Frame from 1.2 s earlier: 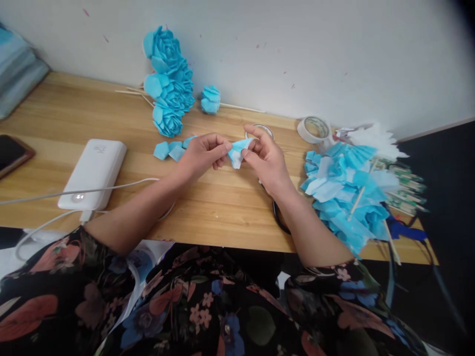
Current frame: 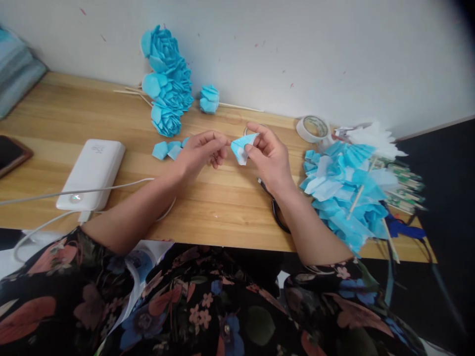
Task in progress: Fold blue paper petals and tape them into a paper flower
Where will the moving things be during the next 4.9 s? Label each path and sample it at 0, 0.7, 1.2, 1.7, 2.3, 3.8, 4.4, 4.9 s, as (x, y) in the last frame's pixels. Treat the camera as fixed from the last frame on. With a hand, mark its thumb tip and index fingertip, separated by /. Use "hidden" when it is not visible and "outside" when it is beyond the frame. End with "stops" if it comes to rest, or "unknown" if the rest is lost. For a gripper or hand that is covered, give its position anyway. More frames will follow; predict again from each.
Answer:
left hand: (231, 142)/(229, 147) (238, 152)/(225, 158) (236, 151)/(223, 158) (237, 154)/(229, 153) (231, 151)/(224, 153) (231, 156)/(225, 156) stops
right hand: (243, 147)/(244, 126) (238, 148)/(239, 132) (235, 150)/(237, 132) (237, 150)/(240, 128) (244, 138)/(245, 146) (234, 149)/(249, 160) (234, 150)/(244, 156) (235, 150)/(245, 146)

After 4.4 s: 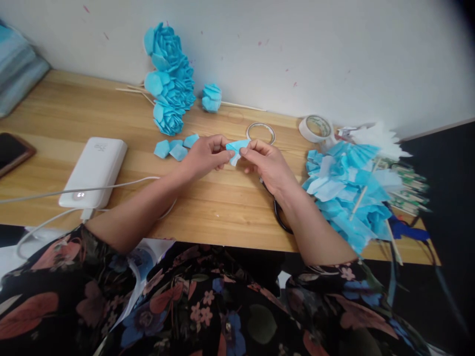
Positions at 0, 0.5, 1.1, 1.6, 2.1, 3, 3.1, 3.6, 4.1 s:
folded blue paper petal: (237, 149) (238, 148) (245, 140) (241, 142) (242, 143) (244, 142) (244, 142) (242, 144) (240, 146)
left hand: (233, 156)/(228, 155) (236, 156)/(229, 154) (234, 150)/(229, 152) (230, 151)/(226, 151) (230, 153)/(233, 156) (229, 152)/(236, 157) (230, 152)/(239, 155) (234, 146)/(228, 149) (232, 148)/(228, 152)
right hand: (236, 149)/(246, 156) (237, 149)/(247, 145) (243, 139)/(252, 148) (240, 143)/(246, 147) (238, 145)/(244, 148) (239, 148)/(243, 146) (239, 147)/(245, 145) (239, 144)/(244, 144) (238, 145)/(242, 148)

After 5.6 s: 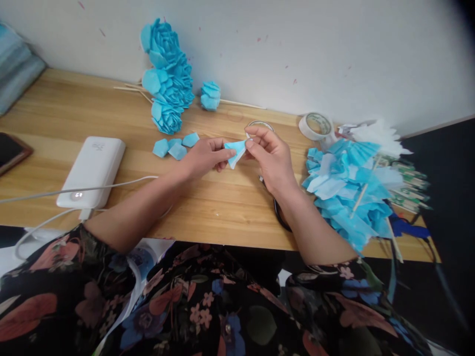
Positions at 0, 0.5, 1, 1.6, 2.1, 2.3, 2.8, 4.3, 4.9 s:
folded blue paper petal: (236, 150) (229, 136) (233, 136) (235, 138) (235, 140) (235, 140) (238, 141) (237, 147) (232, 145)
left hand: (234, 153)/(227, 158) (232, 139)/(224, 146) (236, 145)/(228, 147) (236, 146)/(228, 148) (238, 147)/(228, 149) (237, 147)/(228, 149) (243, 148)/(231, 150) (236, 156)/(231, 155) (237, 154)/(231, 153)
right hand: (245, 137)/(245, 131) (236, 153)/(229, 143) (235, 150)/(234, 152) (236, 149)/(240, 146) (237, 150)/(240, 152) (237, 150)/(241, 152) (239, 149)/(245, 154) (239, 145)/(243, 146) (245, 145)/(235, 146)

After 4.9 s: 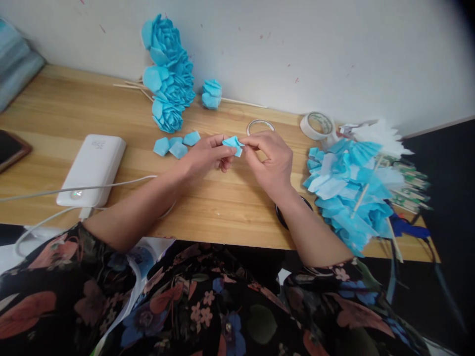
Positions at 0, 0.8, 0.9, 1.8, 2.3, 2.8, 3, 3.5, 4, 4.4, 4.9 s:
right hand: (247, 144)/(236, 145) (245, 146)/(232, 147) (244, 144)/(234, 148) (240, 148)/(241, 131) (247, 140)/(245, 126) (276, 165)/(270, 161) (272, 183)/(268, 181) (273, 177)/(271, 179) (255, 141)/(248, 147) (247, 146)/(241, 153) (244, 148)/(240, 156)

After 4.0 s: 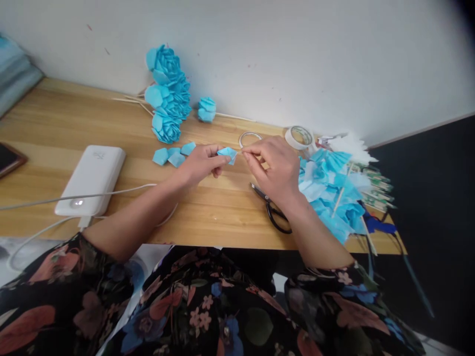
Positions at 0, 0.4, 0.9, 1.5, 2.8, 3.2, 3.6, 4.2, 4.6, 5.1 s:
folded blue paper petal: (228, 154) (227, 155) (227, 156) (228, 155) (232, 158) (236, 156) (238, 154) (237, 157) stops
right hand: (247, 152)/(241, 157) (240, 156)/(236, 162) (238, 158)/(234, 165) (238, 158)/(233, 164) (235, 162)/(235, 139) (239, 159)/(235, 142) (242, 155)/(237, 141) (240, 157)/(234, 145) (237, 158)/(232, 148) (237, 159)/(231, 150)

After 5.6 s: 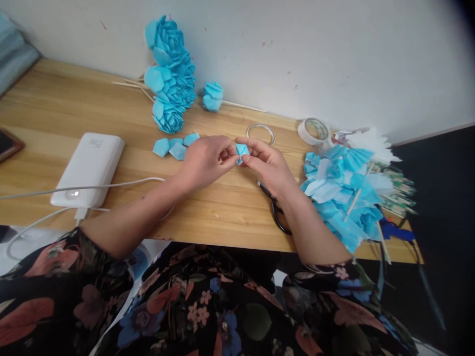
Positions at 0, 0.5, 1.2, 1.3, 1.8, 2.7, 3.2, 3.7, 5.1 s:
folded blue paper petal: (242, 152) (242, 150) (241, 151) (240, 151) (238, 151) (233, 147) (235, 147) (238, 150) (234, 148)
left hand: (234, 158)/(229, 162) (241, 155)/(233, 155) (248, 155)/(232, 159) (246, 155)/(232, 159) (238, 154)/(230, 160) (236, 149)/(229, 157) (238, 148)/(228, 157) (239, 154)/(231, 162) (236, 150)/(227, 158)
right hand: (239, 156)/(234, 144) (240, 154)/(239, 136) (237, 156)/(237, 136) (236, 157)/(236, 136) (238, 156)/(238, 135) (242, 152)/(237, 155) (244, 150)/(242, 135) (243, 152)/(240, 139) (243, 152)/(236, 157)

